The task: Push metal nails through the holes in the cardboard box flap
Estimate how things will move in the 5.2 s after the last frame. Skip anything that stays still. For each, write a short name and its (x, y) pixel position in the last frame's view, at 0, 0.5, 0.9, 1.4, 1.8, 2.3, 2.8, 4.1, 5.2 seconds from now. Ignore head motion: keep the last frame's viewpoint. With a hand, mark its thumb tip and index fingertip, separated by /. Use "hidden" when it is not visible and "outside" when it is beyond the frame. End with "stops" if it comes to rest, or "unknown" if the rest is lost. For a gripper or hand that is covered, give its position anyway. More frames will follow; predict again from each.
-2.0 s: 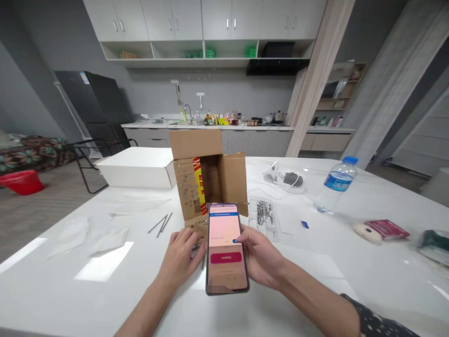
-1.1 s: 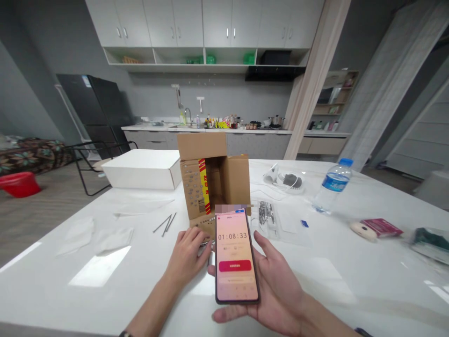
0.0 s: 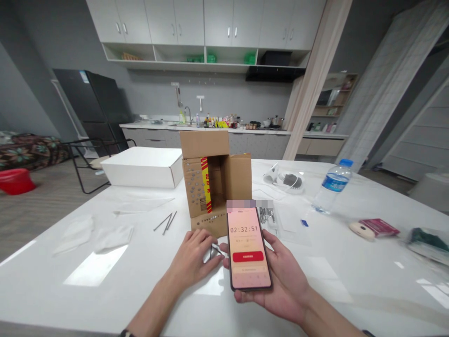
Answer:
smartphone: (248, 246) (257, 246) (258, 248) (277, 247) (340, 249) hidden hidden (342, 251) (342, 251)
left hand: (218, 254)/(215, 250) (220, 256)/(217, 248) (220, 255)/(216, 249) (219, 256)/(216, 249) (218, 254)/(216, 248) (217, 251)/(214, 246) (192, 232)/(193, 233) (184, 230)/(187, 228) (199, 247)/(203, 245)
right hand: (258, 230)/(229, 238) (268, 234)/(240, 238) (269, 234)/(238, 245) (285, 237)/(261, 236) (340, 250)/(342, 251) unknown

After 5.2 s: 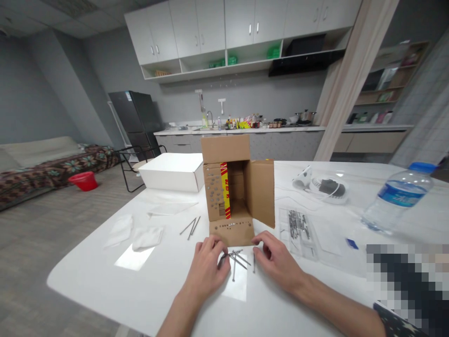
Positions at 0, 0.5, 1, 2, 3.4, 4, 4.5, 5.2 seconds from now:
metal nail: hidden hidden (223, 253) (220, 239) (213, 222) hidden hidden hidden
left hand: (223, 258)/(226, 256) (223, 256)/(225, 256) (221, 255)/(224, 256) (214, 243)/(215, 242) (213, 224)/(215, 222) (215, 227)/(217, 226) (223, 247)/(224, 246) (224, 247)/(226, 248)

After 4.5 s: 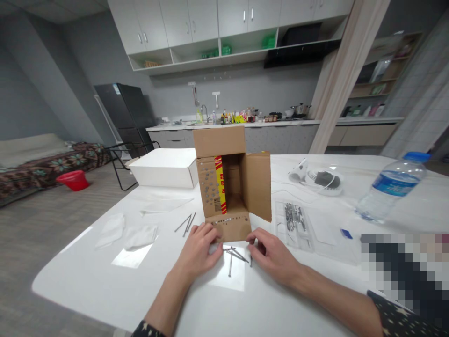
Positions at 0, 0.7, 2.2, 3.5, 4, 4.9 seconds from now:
metal nail: (228, 248) (231, 244) (222, 221) hidden hidden hidden
metal nail: (236, 256) (236, 256) (236, 256) (235, 238) (217, 219) (222, 222)
left hand: (219, 243)/(220, 242) (220, 242)/(222, 244) (215, 228)/(219, 226) (224, 237)/(225, 238) (212, 226)/(213, 225) (218, 228)/(221, 226)

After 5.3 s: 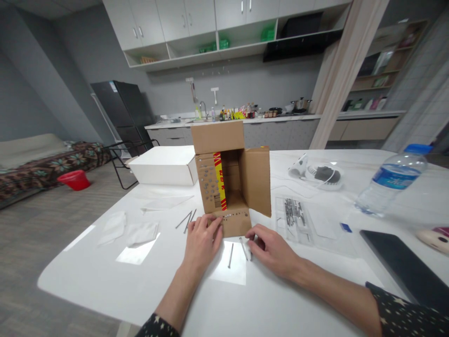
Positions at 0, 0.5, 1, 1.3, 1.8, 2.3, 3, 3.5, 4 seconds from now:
metal nail: (231, 256) (232, 248) (228, 243) (227, 237) (224, 229) (222, 220) (223, 217) hidden hidden
left hand: (219, 227)/(222, 219) (234, 250)/(227, 250) (228, 243)/(227, 247) (229, 240)/(228, 245) (220, 230)/(221, 232) (216, 226)/(219, 221) (219, 221)/(224, 217) (221, 217)/(225, 214) (222, 218)/(223, 221)

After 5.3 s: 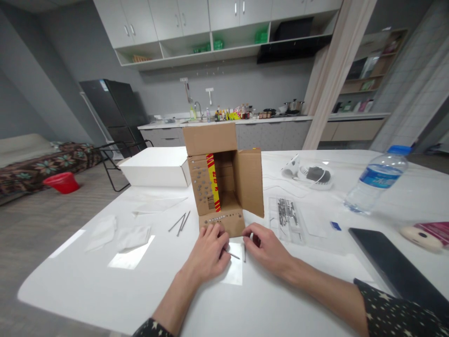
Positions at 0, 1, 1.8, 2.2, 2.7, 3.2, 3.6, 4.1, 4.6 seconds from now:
metal nail: (233, 255) (232, 243) (220, 223) (221, 217) (222, 215) hidden hidden hidden hidden
left hand: (221, 250)/(225, 250) (219, 242)/(223, 241) (214, 227)/(217, 226) (215, 219)/(217, 217) (217, 216)/(219, 216) (225, 223)/(227, 224) (224, 226)/(227, 220) (223, 227)/(228, 217) (231, 239)/(233, 236)

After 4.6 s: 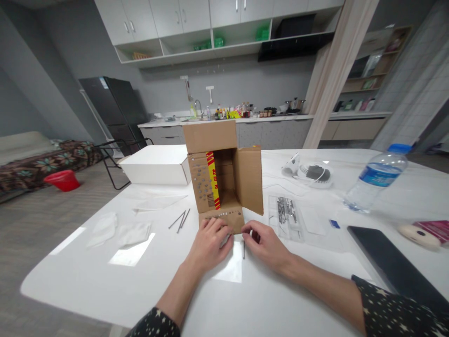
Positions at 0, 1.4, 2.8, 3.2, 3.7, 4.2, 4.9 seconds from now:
metal nail: (244, 250) (240, 236) (224, 215) (227, 213) hidden hidden hidden
left hand: (230, 236)/(232, 233) (231, 237)/(228, 240) (220, 220)/(222, 219) (222, 216)/(223, 215) (231, 213)/(232, 213) (228, 216)/(229, 215) (225, 221)/(228, 214)

